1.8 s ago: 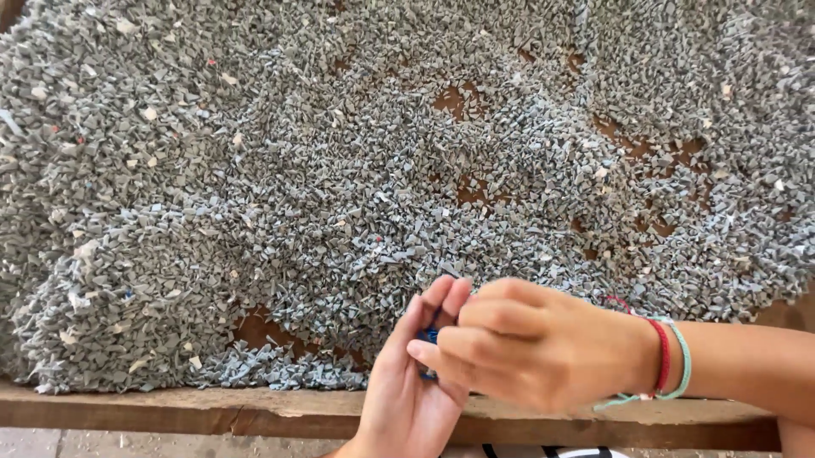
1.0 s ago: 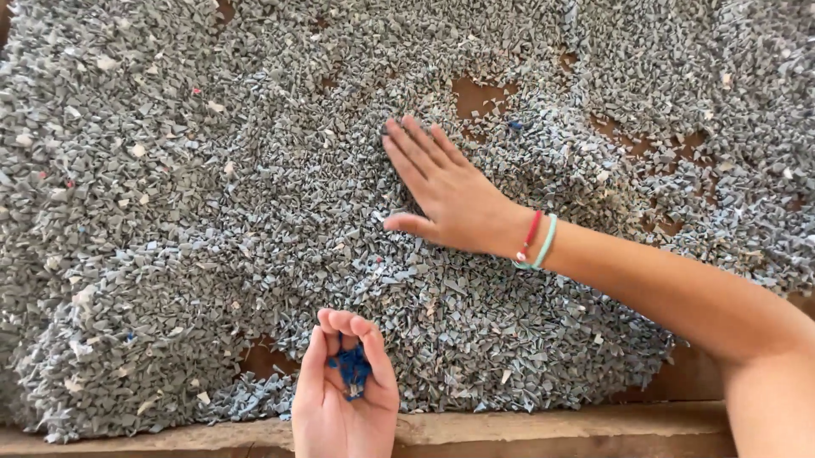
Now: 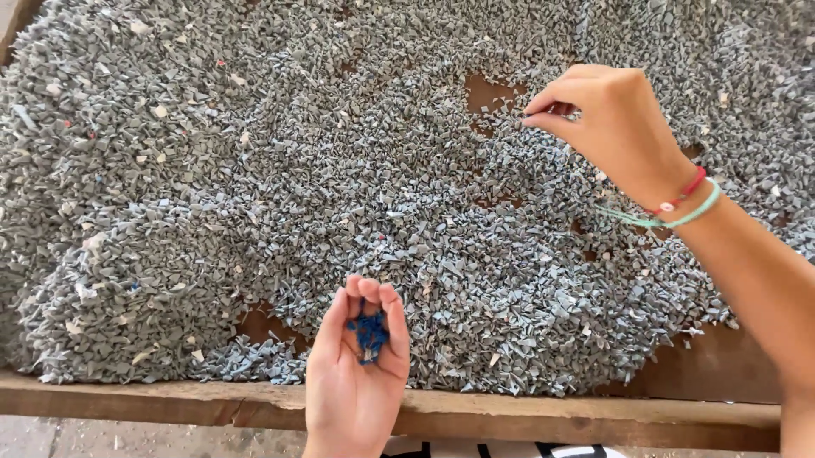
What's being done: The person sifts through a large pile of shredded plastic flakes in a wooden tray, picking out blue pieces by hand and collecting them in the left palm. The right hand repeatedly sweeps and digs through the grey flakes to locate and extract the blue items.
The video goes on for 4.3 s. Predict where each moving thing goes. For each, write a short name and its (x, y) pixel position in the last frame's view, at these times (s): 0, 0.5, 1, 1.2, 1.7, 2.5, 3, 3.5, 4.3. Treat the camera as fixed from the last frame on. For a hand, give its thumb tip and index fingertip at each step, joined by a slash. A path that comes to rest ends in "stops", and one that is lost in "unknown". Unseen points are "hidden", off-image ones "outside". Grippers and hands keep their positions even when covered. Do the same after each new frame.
handful of blue plastic flakes: (369, 335) (488, 379) (364, 351) (351, 347) (356, 339) (349, 344) (349, 344) (396, 344) (560, 372)
left hand: (338, 298)/(354, 282) (482, 315)/(522, 298) (329, 317)/(345, 289) (318, 314)/(330, 290) (321, 305)/(335, 287) (315, 306)/(326, 308) (319, 306)/(330, 308) (371, 300)/(387, 296) (556, 320)/(590, 299)
right hand: (526, 124)/(531, 115) (535, 384)/(502, 359) (424, 209)/(425, 132) (436, 297)/(400, 206) (539, 308)/(524, 206) (568, 372)/(520, 271) (548, 197)/(548, 187) (587, 177)/(604, 196) (603, 368)/(622, 355)

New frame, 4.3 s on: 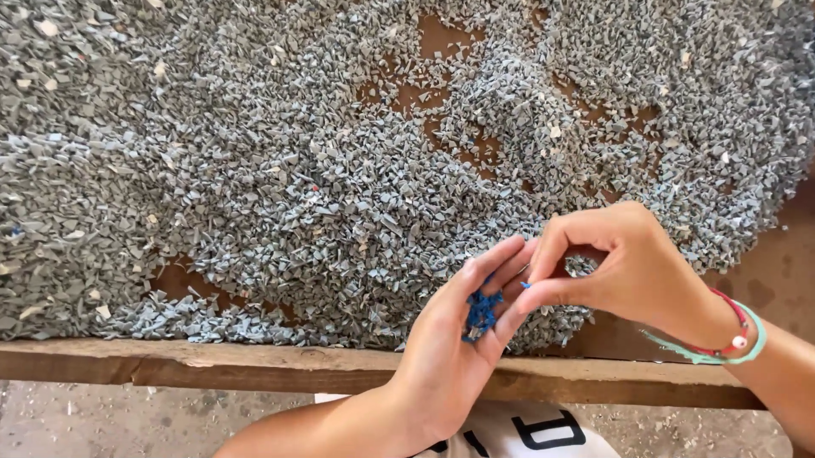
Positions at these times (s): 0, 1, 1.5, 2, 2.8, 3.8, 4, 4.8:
handful of blue plastic flakes: (480, 313) (285, 262) (283, 272) (283, 270) (284, 269) (288, 270) (288, 269) (282, 262)
left hand: (478, 259)/(518, 241) (248, 223)/(283, 181) (245, 236)/(285, 202) (243, 233)/(285, 203) (244, 235)/(279, 201) (247, 235)/(278, 204) (249, 232)/(278, 198) (238, 227)/(266, 192)
right hand: (518, 306)/(540, 294) (420, 131)/(457, 53) (442, 285)/(404, 180) (411, 58)/outside (459, 337)/(405, 286) (469, 126)/(465, 116) (475, 125)/(475, 119) (471, 124)/(465, 112)

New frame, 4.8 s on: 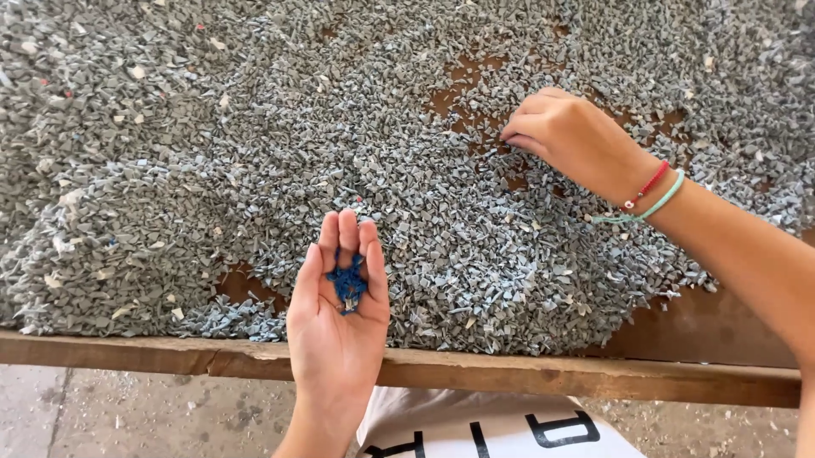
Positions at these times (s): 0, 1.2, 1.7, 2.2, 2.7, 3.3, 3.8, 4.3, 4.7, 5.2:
handful of blue plastic flakes: (348, 284) (453, 302) (487, 323) (396, 290) (400, 292) (445, 284) (523, 317) (416, 284) (431, 284) (501, 296)
small blue plastic flake: hidden hidden hidden (575, 130) (574, 129) (600, 129) (547, 262) hidden hidden hidden
left hand: (310, 253)/(333, 220) (443, 255)/(475, 226) (478, 276)/(510, 253) (372, 253)/(398, 225) (366, 258)/(391, 235) (427, 239)/(458, 219) (520, 254)/(567, 247) (391, 244)/(419, 216) (407, 242)/(441, 217) (489, 250)/(531, 232)
right hand: (513, 149)/(507, 139) (545, 172)/(561, 194) (570, 303)/(551, 316) (539, 256)/(517, 163) (588, 151)/(577, 130) (597, 136)/(611, 133) (558, 345)/(518, 273) (506, 191)/(503, 181) (543, 174)/(547, 181) (571, 269)/(555, 255)

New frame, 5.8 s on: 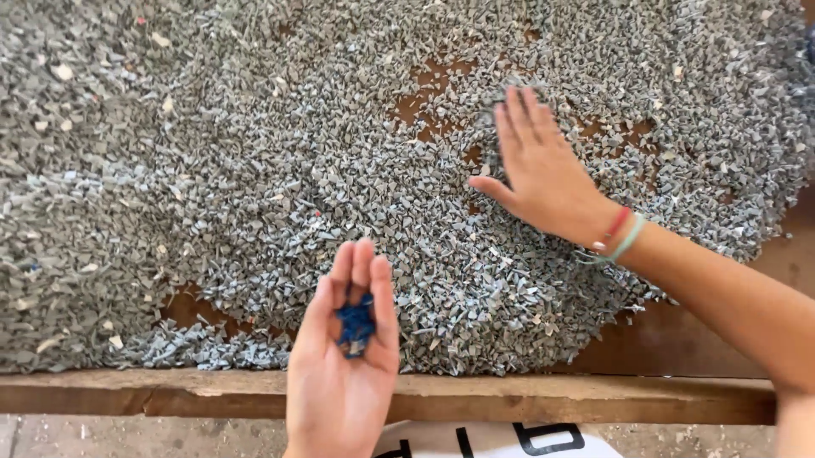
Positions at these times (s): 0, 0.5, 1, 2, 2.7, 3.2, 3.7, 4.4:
handful of blue plastic flakes: (355, 323) (349, 319) (350, 321) (393, 323) (394, 324) (364, 323) stops
left hand: (322, 284)/(349, 245) (320, 280)/(347, 246) (316, 285)/(342, 253) (373, 277)/(407, 253) (392, 277)/(428, 258) (333, 284)/(361, 259) stops
right hand: (465, 182)/(497, 103) (512, 343)/(455, 244) (470, 290)/(442, 242) (579, 152)/(597, 171) (554, 229)/(538, 169) (500, 157)/(514, 83) (419, 307)/(375, 206) (501, 125)/(513, 54)

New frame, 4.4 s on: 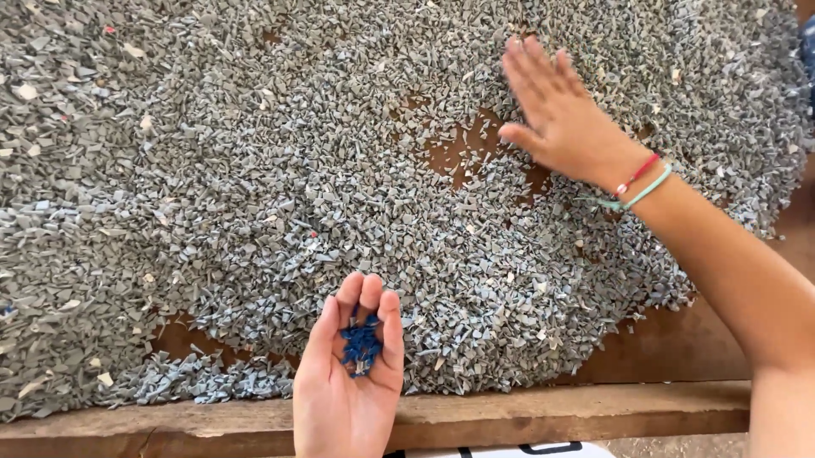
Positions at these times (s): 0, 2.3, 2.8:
left hand: (325, 308)/(358, 278) (239, 299)/(258, 344) (296, 279)/(278, 343)
right hand: (497, 134)/(507, 58) (559, 334)/(573, 316) (489, 293)/(478, 290)

